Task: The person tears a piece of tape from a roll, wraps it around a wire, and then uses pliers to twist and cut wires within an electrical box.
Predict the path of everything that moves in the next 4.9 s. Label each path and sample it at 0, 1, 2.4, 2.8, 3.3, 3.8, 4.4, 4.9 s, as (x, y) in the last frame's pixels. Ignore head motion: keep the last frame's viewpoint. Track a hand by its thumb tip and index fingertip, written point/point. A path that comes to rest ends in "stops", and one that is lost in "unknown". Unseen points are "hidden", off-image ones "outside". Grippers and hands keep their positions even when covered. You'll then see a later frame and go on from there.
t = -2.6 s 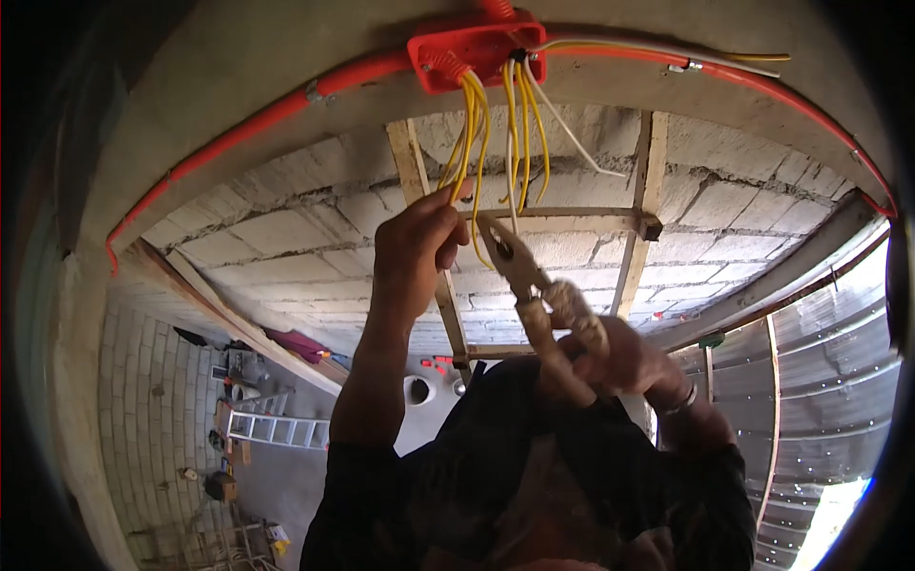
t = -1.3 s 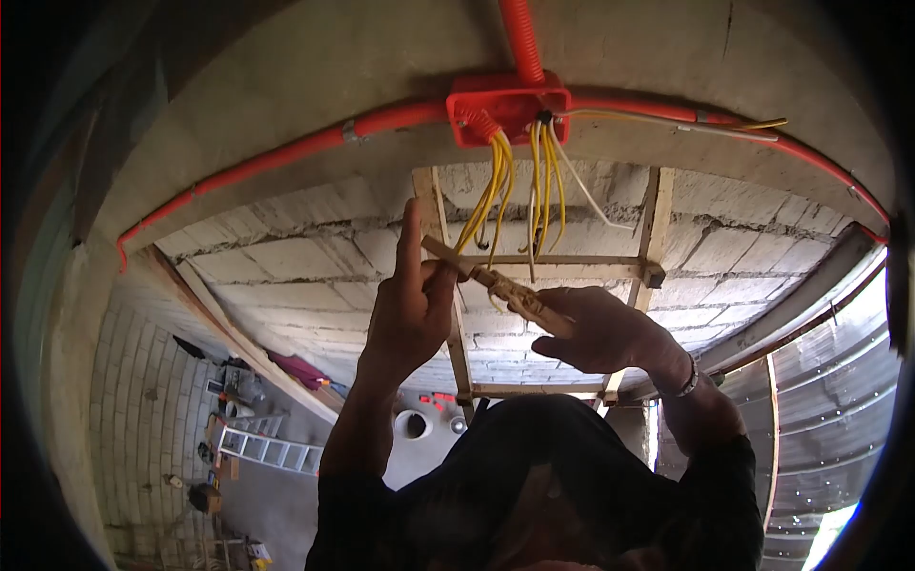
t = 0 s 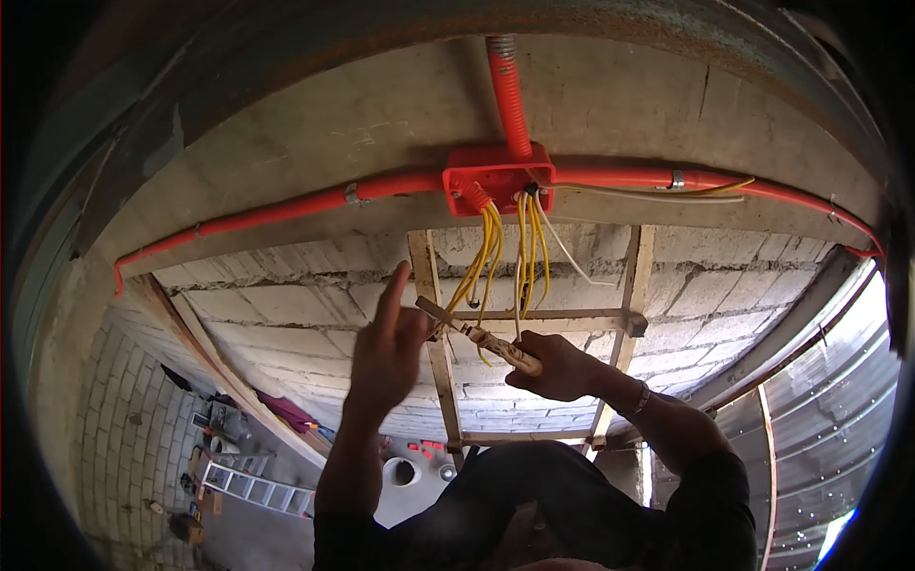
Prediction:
pliers with cream handles: (479, 337) (499, 339) (520, 421) (576, 408) (647, 399) (672, 389) (645, 431) (648, 441)
bundle of yellow wires: (482, 260) (488, 257) (485, 255) (492, 253) (498, 253) (496, 240) (494, 244) (491, 250)
left hand: (422, 322)/(402, 270) (476, 288)/(466, 286) (466, 281)/(461, 283) (476, 298)/(482, 266) (490, 335)/(504, 270) (491, 240)/(484, 221) (491, 245)/(489, 232) (491, 230)/(489, 224)
right hand: (509, 384)/(520, 361) (518, 375)/(528, 352) (544, 442)/(548, 428) (583, 441)/(588, 439) (616, 434)/(606, 414) (653, 409)/(653, 389) (704, 409)/(649, 409) (690, 398)/(642, 426)

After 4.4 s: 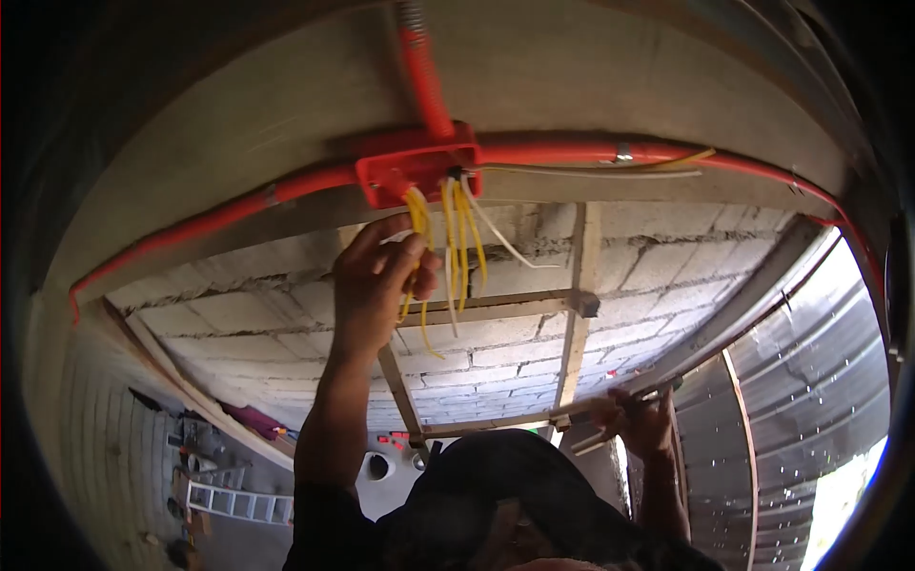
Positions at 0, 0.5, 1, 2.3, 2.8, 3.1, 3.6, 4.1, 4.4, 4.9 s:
pliers with cream handles: (608, 414) (613, 421) (581, 409) (471, 248) (467, 201) (467, 200) (470, 195) (481, 179) (500, 172) (573, 393)
bundle of yellow wires: (419, 236) (415, 243) (417, 241) (411, 230) (407, 225) (403, 223) (404, 224) (400, 225) (397, 226) (415, 222)
left hand: (415, 238)/(414, 223) (411, 222)/(412, 215) (405, 222)/(390, 197) (409, 238)/(390, 201) (407, 238)/(387, 201) (408, 240)/(383, 203) (403, 242)/(383, 200) (401, 239)/(382, 200) (400, 240)/(381, 199) (410, 232)/(382, 193)
right hand: (668, 387)/(610, 391) (653, 375)/(605, 408) (579, 399)/(567, 408) (537, 265)/(483, 306) (509, 271)/(536, 246) (524, 275)/(545, 239) (515, 274)/(527, 223) (544, 233)/(541, 194) (558, 208)/(545, 177) (605, 434)/(606, 414)

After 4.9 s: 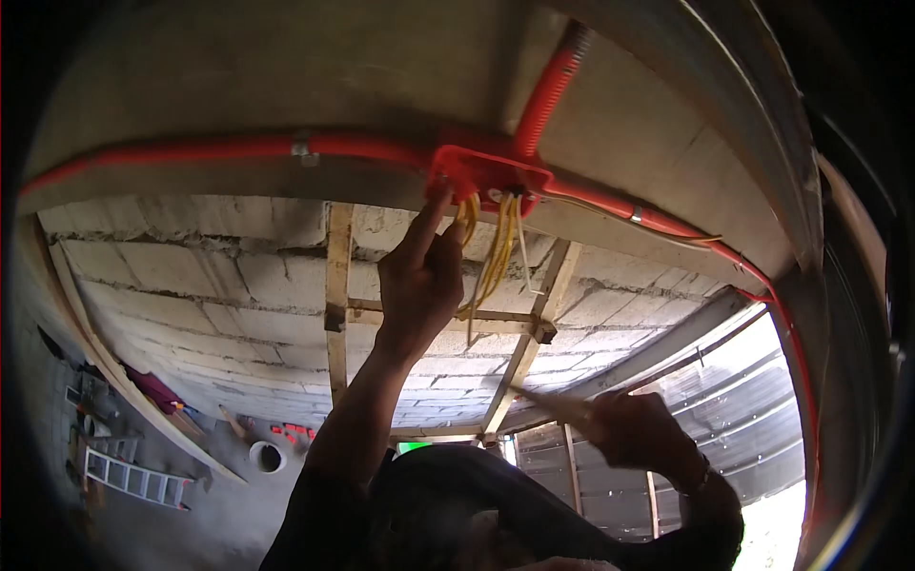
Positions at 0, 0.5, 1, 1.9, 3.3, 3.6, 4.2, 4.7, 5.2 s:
pliers with cream handles: (563, 408) (557, 334) (544, 212) (537, 217) (531, 365) (566, 390) (555, 350) (530, 286) (528, 271)
bundle of yellow wires: (466, 226) (463, 227) (468, 219) (462, 223) (462, 228) (471, 227) (471, 231) (465, 239) (458, 247)
left hand: (454, 234)/(442, 186) (451, 240)/(444, 205) (456, 239)/(440, 186) (453, 240)/(445, 189) (446, 237)/(435, 189) (480, 241)/(458, 204) (466, 208)/(447, 208) (455, 216)/(445, 194) (459, 210)/(448, 195)
right hand: (591, 444)/(592, 428) (632, 383)/(542, 361) (589, 290)/(599, 263) (584, 291)/(595, 260) (562, 411)/(542, 399) (562, 442)/(557, 415) (626, 377)/(532, 413) (597, 300)/(508, 328) (604, 289)/(519, 311)

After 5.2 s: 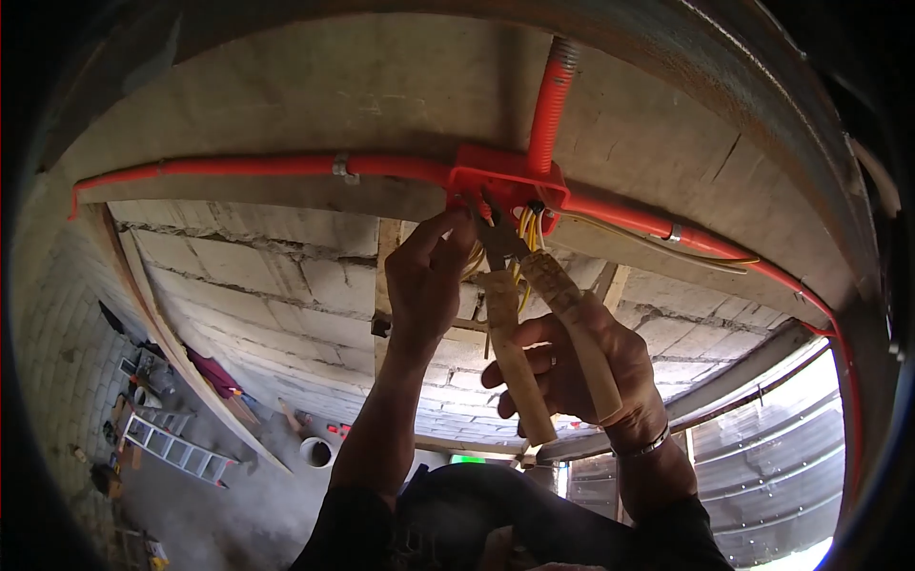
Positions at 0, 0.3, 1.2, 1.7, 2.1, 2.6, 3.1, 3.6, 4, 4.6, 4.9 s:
pliers with cream handles: (523, 285) (527, 286) (548, 362) (529, 286) (531, 273) (524, 292) (610, 431) (561, 319) (555, 302) (573, 297) (560, 307)
bundle of yellow wires: (473, 261) (478, 256) (493, 241) (497, 263) (499, 281) (492, 265) (485, 249) (468, 253) (478, 237) stops
left hand: (472, 226)/(467, 212) (476, 227)/(466, 214) (478, 235)/(467, 206) (488, 251)/(464, 205) (484, 251)/(465, 207) (476, 261)/(456, 224) (498, 240)/(467, 212) (489, 234)/(471, 209) (480, 241)/(466, 203) stops
right hand: (604, 308)/(514, 325) (593, 299)/(549, 355) (579, 439)/(525, 416) (606, 309)/(512, 343) (564, 280)/(503, 336) (526, 339)/(529, 373) (593, 475)/(594, 445) (576, 398)/(556, 385) (557, 352)/(551, 366) (569, 361)/(591, 378) (576, 365)/(565, 372)

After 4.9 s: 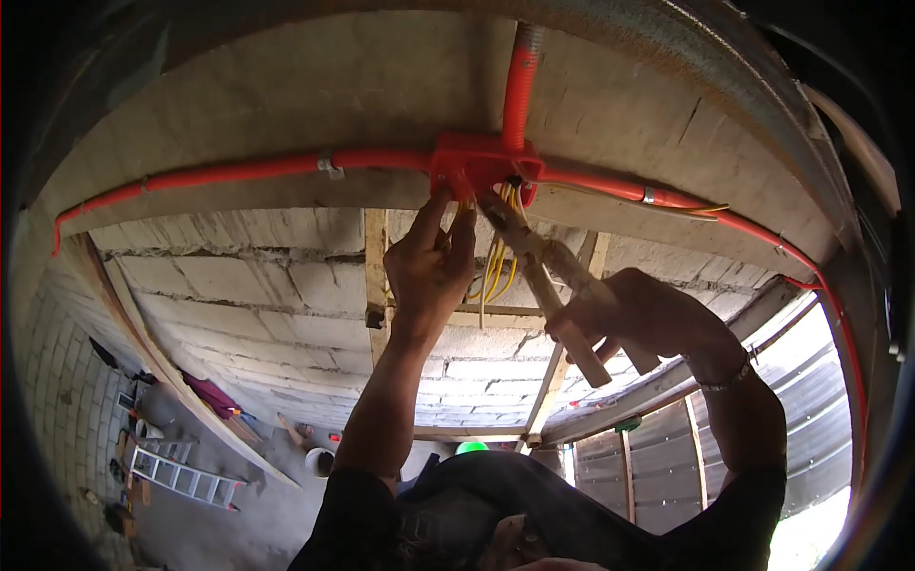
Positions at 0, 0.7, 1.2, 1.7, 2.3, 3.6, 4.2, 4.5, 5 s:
pliers with cream handles: (548, 268) (546, 246) (582, 426) (580, 397) (550, 265) (534, 240) (566, 276) (686, 360) (535, 321)
bundle of yellow wires: (463, 217) (460, 215) (461, 220) hidden hidden (448, 229) (456, 231) (468, 208) (472, 212)
left hand: (467, 218)/(452, 189) (462, 219)/(449, 187) (465, 220)/(451, 189) (476, 189)/(465, 189) (468, 204)/(459, 192) (465, 210)/(451, 191) (463, 215)/(451, 192) (474, 209)/(459, 190) (496, 259)/(489, 239)
right hand: (570, 319)/(560, 331) (554, 281)/(576, 309) (598, 450)/(612, 438) (588, 437)/(581, 424) (594, 294)/(548, 312) (542, 266)/(570, 308) (599, 335)/(613, 313) (672, 418)/(657, 395) (560, 379)/(521, 348)

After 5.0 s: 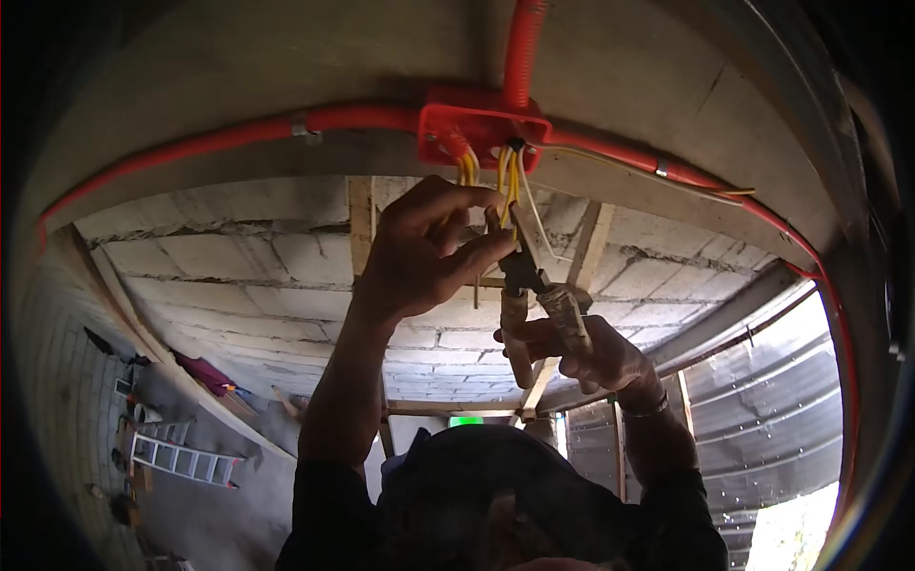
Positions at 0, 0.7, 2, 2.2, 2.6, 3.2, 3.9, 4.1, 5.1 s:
pliers with cream handles: (538, 303) (523, 307) (496, 245) (480, 257) (497, 257) (508, 281) (466, 413) (498, 411) (586, 395)
bundle of yellow wires: (467, 178) (461, 192) (459, 175) (458, 173) (468, 185) (472, 179) (464, 186) (464, 188) (455, 214)
short piece of red corrugated conduit: (455, 144) (455, 144) (455, 144) (451, 155) (437, 168) (447, 182) (417, 221) (417, 235) hidden
left hand: (495, 233)/(487, 210) (491, 196)/(463, 184) (463, 218)/(460, 202) (454, 208)/(454, 185) (430, 177)/(457, 190) (427, 163)/(473, 181) (461, 213)/(461, 204) (457, 220)/(457, 214) (397, 249)/(394, 239)
right hand: (564, 369)/(520, 331) (567, 371)/(497, 365) (545, 272)/(516, 354) (501, 289)/(475, 336) (497, 314)/(523, 318) (518, 362)/(540, 357) (502, 411)/(497, 399) (522, 418)/(518, 408) (593, 414)/(601, 411)

